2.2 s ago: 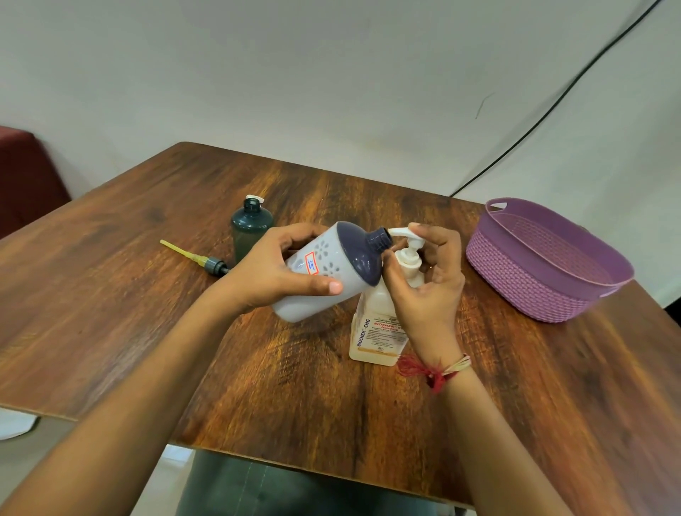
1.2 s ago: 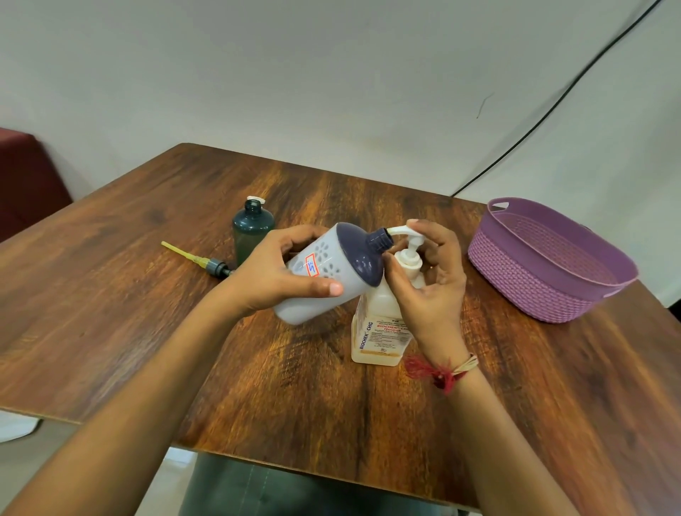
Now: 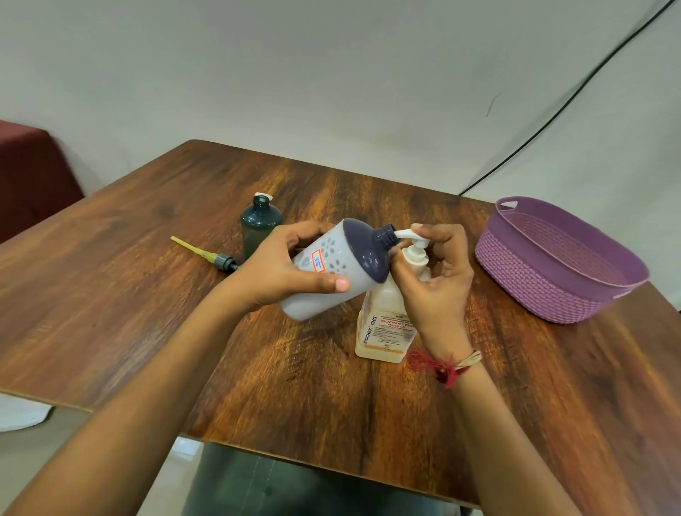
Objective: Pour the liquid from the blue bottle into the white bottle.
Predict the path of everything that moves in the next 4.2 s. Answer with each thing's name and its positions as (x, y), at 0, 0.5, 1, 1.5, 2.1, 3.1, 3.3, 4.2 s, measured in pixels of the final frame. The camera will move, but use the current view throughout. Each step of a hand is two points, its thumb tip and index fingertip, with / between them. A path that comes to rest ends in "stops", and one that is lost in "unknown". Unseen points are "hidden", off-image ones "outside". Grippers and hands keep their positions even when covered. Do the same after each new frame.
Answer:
right hand: (396, 246)/(416, 231) (394, 247)/(413, 229) (395, 246)/(412, 233) (394, 246)/(414, 231) (397, 245)/(417, 228) (396, 243)/(418, 229) (394, 246)/(419, 220) (439, 219)/(435, 200)

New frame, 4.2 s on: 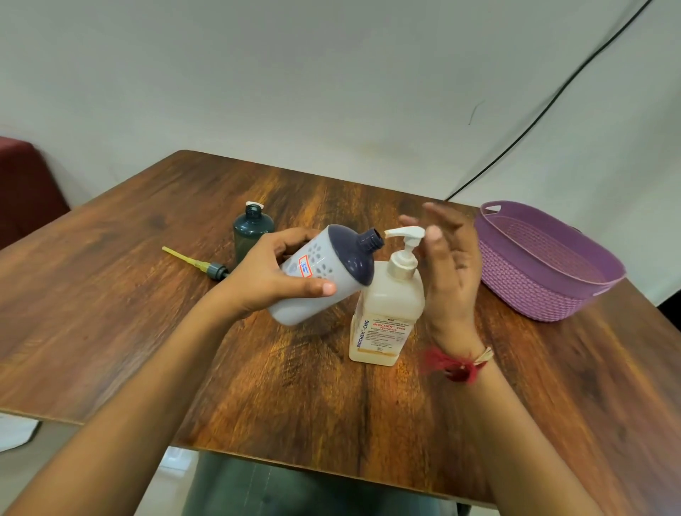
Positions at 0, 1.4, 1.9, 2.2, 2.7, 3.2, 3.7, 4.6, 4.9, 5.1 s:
right hand: (428, 224)/(424, 206) (371, 221)/(348, 221) (368, 218)/(347, 224) (371, 221)/(349, 225) (371, 221)/(349, 225) (374, 218)/(350, 223) (373, 215)/(352, 222) (374, 217)/(353, 218) (372, 221)/(355, 219) (370, 219)/(349, 221)

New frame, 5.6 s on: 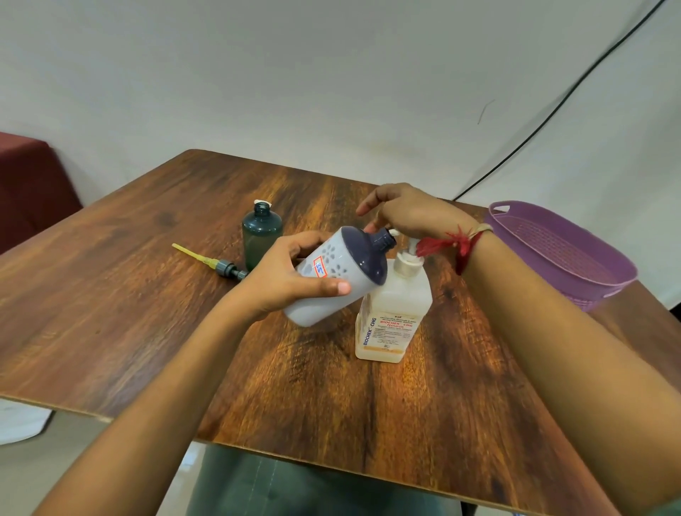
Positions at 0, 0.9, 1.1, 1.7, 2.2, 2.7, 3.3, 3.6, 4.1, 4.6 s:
right hand: (379, 215)/(358, 214) (384, 207)/(361, 210) (388, 210)/(361, 211) (382, 210)/(360, 210) (381, 214)/(360, 212) (384, 213)/(363, 213) (392, 214)/(367, 194) (387, 215)/(364, 196) (391, 215)/(367, 205) (395, 204)/(370, 195)

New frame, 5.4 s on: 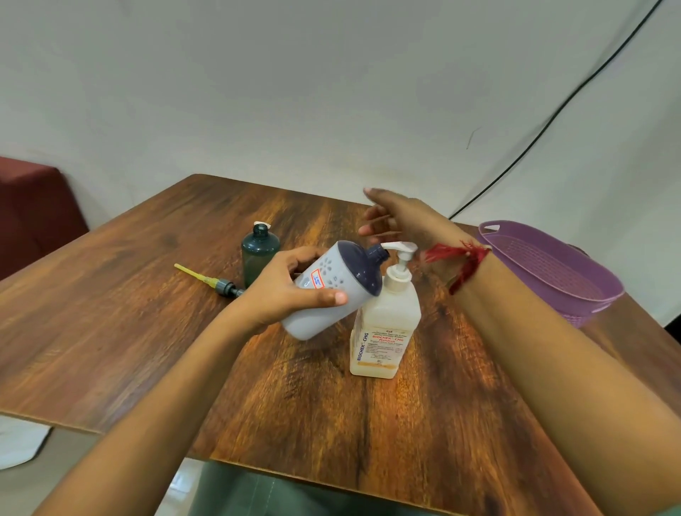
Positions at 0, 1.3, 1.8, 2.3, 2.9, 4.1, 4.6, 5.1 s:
left hand: (340, 293)/(342, 267) (345, 297)/(344, 267) (347, 295)/(346, 267) (342, 305)/(344, 272) (341, 303)/(345, 271) (339, 307)/(342, 275) stops
right hand: (359, 193)/(363, 219) (405, 262)/(399, 243) (394, 266)/(403, 237) (387, 267)/(413, 228) (401, 263)/(397, 241) (400, 264)/(400, 248) (401, 267)/(402, 247) (395, 265)/(401, 248)

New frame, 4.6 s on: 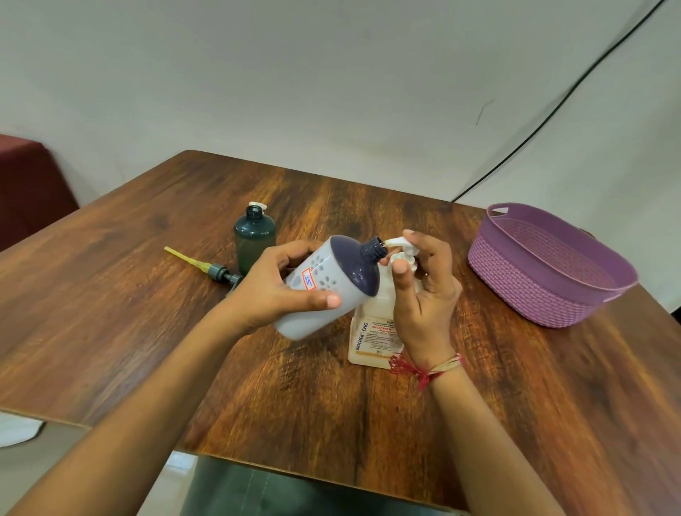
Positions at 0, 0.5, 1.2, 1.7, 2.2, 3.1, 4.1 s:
left hand: (336, 299)/(339, 265) (334, 298)/(339, 263) (338, 298)/(346, 264) (334, 298)/(342, 261) (333, 299)/(339, 261) (330, 289)/(337, 250) (340, 287)/(342, 254)
right hand: (406, 255)/(408, 233) (400, 253)/(406, 234) (395, 260)/(409, 230) (396, 257)/(408, 229) (404, 253)/(406, 233) (484, 137)/(436, 146) (378, 217)/(360, 228)

